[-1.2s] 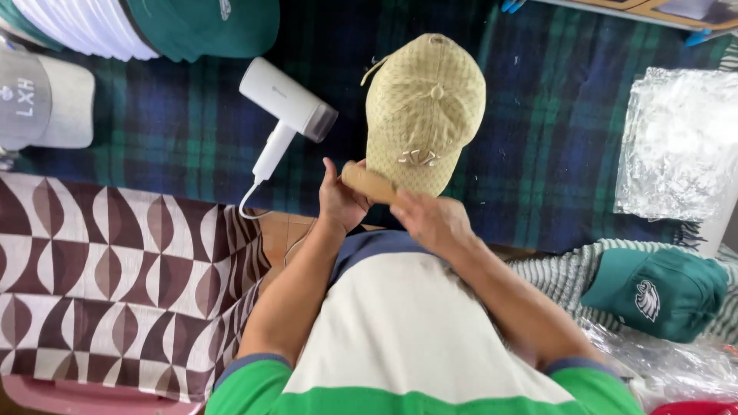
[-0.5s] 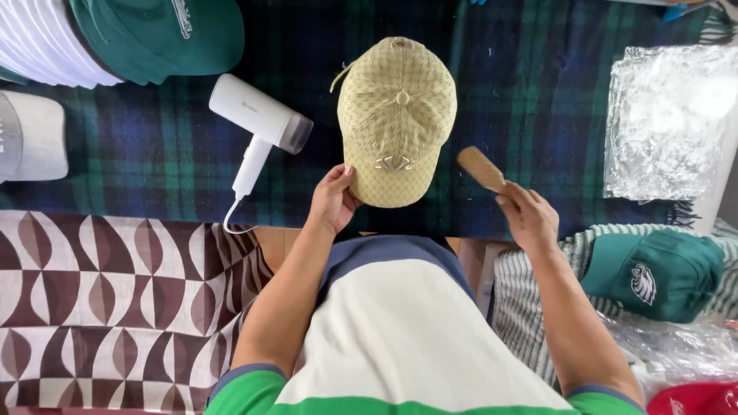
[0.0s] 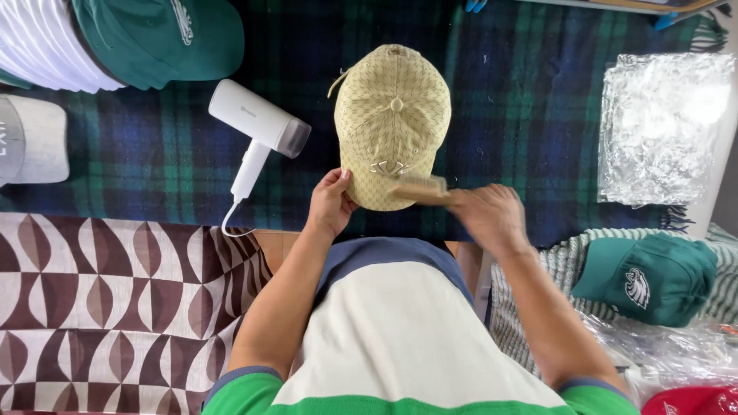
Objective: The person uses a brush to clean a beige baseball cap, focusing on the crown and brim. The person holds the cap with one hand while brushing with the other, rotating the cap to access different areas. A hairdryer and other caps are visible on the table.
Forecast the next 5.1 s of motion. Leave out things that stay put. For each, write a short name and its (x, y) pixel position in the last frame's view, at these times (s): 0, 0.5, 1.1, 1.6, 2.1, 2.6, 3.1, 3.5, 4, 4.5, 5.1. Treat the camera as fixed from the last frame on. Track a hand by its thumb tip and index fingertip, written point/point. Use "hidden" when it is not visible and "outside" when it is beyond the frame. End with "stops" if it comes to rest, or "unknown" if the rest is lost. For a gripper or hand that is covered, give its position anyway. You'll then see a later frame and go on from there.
wooden cleaning brush: (424, 193) (415, 184) (437, 139) (424, 40) (433, 55) (461, 126) (462, 120) (422, 81) (450, 39) (452, 63) (460, 109)
left hand: (346, 172)/(351, 171) (328, 148)/(325, 140) (402, 42)/(405, 44) (367, 51)/(362, 32) (389, 53)/(373, 14) (400, 37)/(399, 46) (397, 40)/(394, 46) (389, 40)/(386, 52) (370, 50)/(368, 32) (380, 49)/(380, 58) (379, 44)/(375, 63)
right hand: (454, 194)/(459, 197) (438, 203)/(447, 191) (457, 173)/(459, 154) (454, 85)/(446, 65) (461, 71)/(449, 67) (469, 159)/(471, 143) (474, 158)/(479, 139) (451, 125)/(449, 102) (468, 92)/(462, 66) (478, 91)/(474, 85) (476, 151)/(479, 131)

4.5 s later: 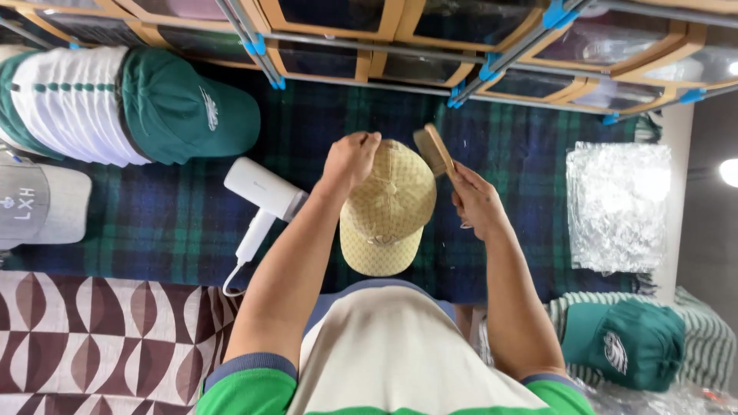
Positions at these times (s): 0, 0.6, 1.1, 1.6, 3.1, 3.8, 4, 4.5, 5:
wooden cleaning brush: (435, 151) (443, 188) (441, 189) (413, 244) (466, 167) (394, 177) (425, 159) (375, 177) (330, 239)
left hand: (375, 139)/(375, 144) (374, 136)/(371, 149) (371, 147)/(372, 146) (370, 143)/(363, 156) (363, 136)/(357, 153) (381, 182)/(357, 198) (404, 154)/(385, 160) (358, 190)/(354, 201) (320, 247)/(332, 254)
right hand: (457, 174)/(454, 168) (459, 224)/(460, 206) (445, 225)/(451, 207) (427, 271)/(433, 252) (468, 199)/(463, 200) (429, 199)/(427, 189) (422, 198)/(422, 189) (418, 163)/(413, 148) (425, 158)/(422, 150)

